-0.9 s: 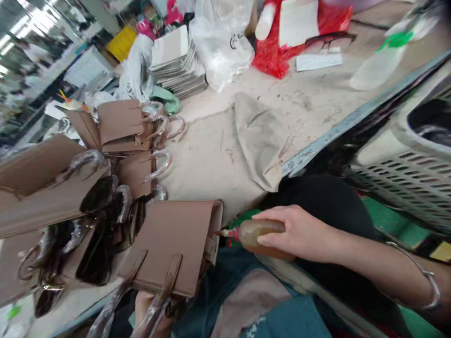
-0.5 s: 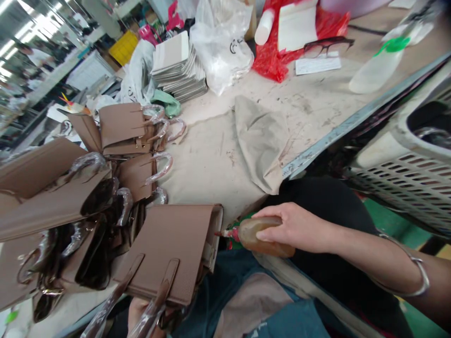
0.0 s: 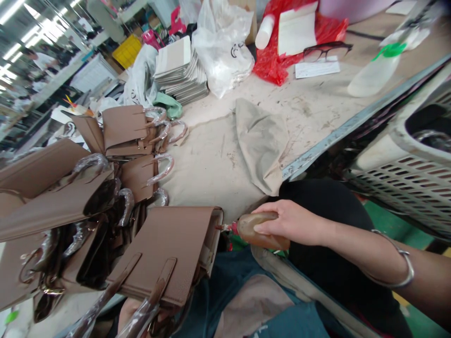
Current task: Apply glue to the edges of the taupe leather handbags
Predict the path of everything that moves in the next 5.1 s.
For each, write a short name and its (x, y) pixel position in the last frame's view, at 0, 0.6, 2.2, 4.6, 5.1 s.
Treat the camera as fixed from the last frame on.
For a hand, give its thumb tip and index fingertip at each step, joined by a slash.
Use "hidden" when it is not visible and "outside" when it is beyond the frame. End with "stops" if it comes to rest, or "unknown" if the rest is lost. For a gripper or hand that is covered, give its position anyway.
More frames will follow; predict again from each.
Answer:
taupe leather handbag: hidden (176, 222) (177, 212) (172, 229) (157, 228)
amber glue bottle with red nozzle: (261, 229) (249, 215) (260, 203) (314, 106) (314, 106)
right hand: (258, 229)/(250, 223) (248, 219)/(243, 208) (258, 211)/(250, 191) (274, 180)/(295, 130) (193, 213)/(169, 214)

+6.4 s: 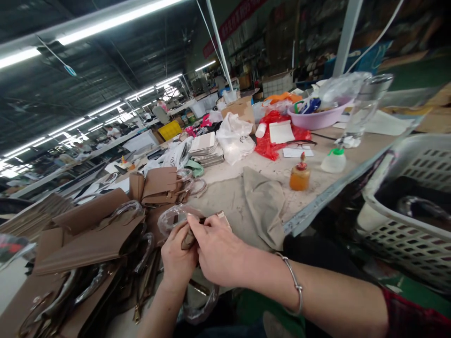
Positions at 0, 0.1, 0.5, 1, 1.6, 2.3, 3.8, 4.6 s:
taupe leather handbag: (194, 235) (195, 233) (186, 241) (191, 244) (198, 243) (200, 242) stops
amber glue bottle with red nozzle: (300, 177) (300, 177) (300, 177) (300, 177) (260, 212) (250, 214) (252, 219) (253, 225)
left hand: (200, 235)/(199, 224) (202, 235)/(199, 226) (173, 227)/(168, 226) (169, 216)/(166, 216) (189, 209)/(187, 209) (198, 209)/(194, 207) stops
right hand: (200, 255)/(188, 216) (206, 248)/(196, 210) (308, 186)/(343, 159) (290, 187)/(308, 168) (271, 217)/(254, 204) (258, 215)/(241, 208) (258, 221)/(243, 213) (257, 227)/(244, 223)

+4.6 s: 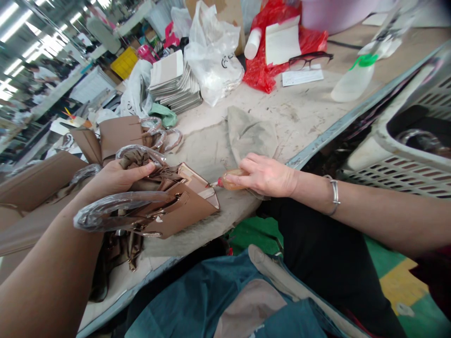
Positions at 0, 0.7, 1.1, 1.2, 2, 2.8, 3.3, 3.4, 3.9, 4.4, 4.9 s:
taupe leather handbag: (176, 205) (177, 204) (177, 205) (177, 205) (176, 207) (180, 209) (179, 219) (178, 221) (179, 224) (179, 226) (179, 227)
amber glue bottle with red nozzle: (236, 179) (234, 170) (238, 176) (237, 174) (230, 168) (237, 183) (239, 184) (241, 187) (242, 189) (245, 195) (246, 194)
left hand: (162, 166)/(156, 165) (161, 167)/(155, 166) (160, 168)/(154, 165) (161, 168)/(155, 165) (161, 170)/(153, 166) (165, 189)/(159, 187) (166, 208)/(159, 204) (167, 209)/(160, 205) (170, 212)/(163, 207) stops
right hand: (242, 180)/(226, 178) (241, 170)/(222, 167) (242, 176)/(226, 173) (242, 176)/(226, 171) (238, 170)/(221, 163) (244, 189)/(228, 176) (243, 191)/(233, 178) (245, 194)/(235, 182) (243, 195)/(233, 183) (245, 202)/(237, 190) (247, 200)/(239, 186)

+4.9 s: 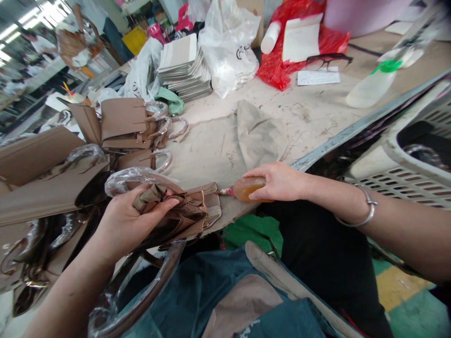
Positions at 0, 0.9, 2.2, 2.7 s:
taupe leather handbag: (182, 216) (181, 222) (183, 228) (180, 230)
amber glue bottle with red nozzle: (251, 190) (251, 195) (254, 204) (250, 204)
left hand: (174, 201)/(169, 196) (175, 211)/(169, 207) (178, 219)/(170, 216) (180, 228)/(180, 220)
right hand: (252, 196)/(244, 181) (253, 200)/(243, 185) (256, 212)/(244, 197) (252, 212)/(242, 195)

